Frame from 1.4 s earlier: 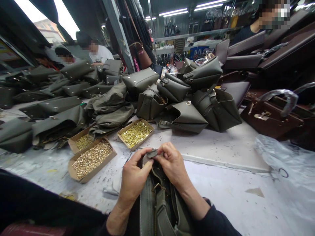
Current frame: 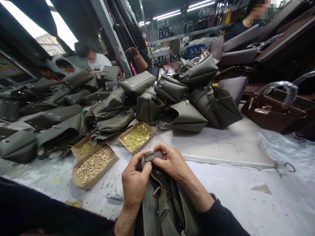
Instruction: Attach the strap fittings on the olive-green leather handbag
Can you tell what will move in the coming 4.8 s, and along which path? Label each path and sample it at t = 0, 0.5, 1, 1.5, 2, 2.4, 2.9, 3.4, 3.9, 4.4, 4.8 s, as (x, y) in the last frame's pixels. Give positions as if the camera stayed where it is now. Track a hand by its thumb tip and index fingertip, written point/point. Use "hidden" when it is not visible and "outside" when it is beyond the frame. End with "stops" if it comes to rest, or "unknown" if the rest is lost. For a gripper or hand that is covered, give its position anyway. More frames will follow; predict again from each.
olive-green leather handbag with strap: (166, 205) (165, 205) (163, 208) (158, 213) (156, 210) (160, 205) (159, 204) (158, 205) (156, 205) (159, 207) (160, 207)
left hand: (149, 161)/(147, 152) (148, 162)/(148, 154) (144, 165)/(141, 155) (142, 169)/(143, 161) (144, 165)/(146, 158) (148, 160)/(150, 158) (149, 165)/(150, 157) (145, 162)/(143, 156) (146, 159)/(146, 156) (148, 159)/(147, 159) (151, 161)/(148, 158)
right hand: (154, 160)/(154, 155) (154, 159)/(152, 155) (156, 163)/(152, 160) (153, 166)/(150, 165) (151, 160)/(152, 162) (147, 155)/(155, 159) (147, 154)/(155, 158) (148, 154)/(153, 159) (148, 154)/(153, 159) (149, 153)/(154, 158) (153, 153)/(155, 158)

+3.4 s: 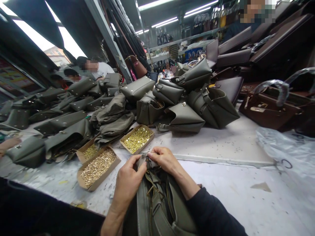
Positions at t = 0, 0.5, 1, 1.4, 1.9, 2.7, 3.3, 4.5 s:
olive-green leather handbag with strap: (157, 203) (155, 203) (158, 204) (159, 205) (159, 203) (159, 204) (151, 209) (146, 204)
left hand: (145, 162)/(143, 157) (145, 159)/(146, 157) (147, 159)/(147, 160) (150, 160)/(148, 159) (153, 161)/(153, 159) (150, 159)/(151, 158) (136, 173)/(140, 164) (143, 191)/(145, 185)
right hand: (148, 154)/(152, 159) (148, 154)/(152, 159) (149, 153)/(154, 158) (151, 153)/(155, 159) (152, 153)/(157, 159) (151, 155)/(155, 158) (144, 174)/(142, 162) (154, 186)/(144, 186)

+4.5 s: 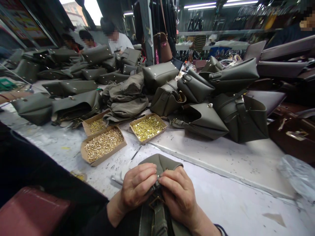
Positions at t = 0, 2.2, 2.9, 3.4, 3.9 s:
olive-green leather handbag with strap: (157, 203) (153, 173) (146, 169) (146, 173) (152, 200)
small gold rivet cap: hidden hidden hidden (101, 139) (139, 154)
left hand: (155, 187)/(159, 181) (159, 182)/(161, 179) (166, 175)/(159, 179) (162, 180)/(159, 179) (148, 192)/(150, 179)

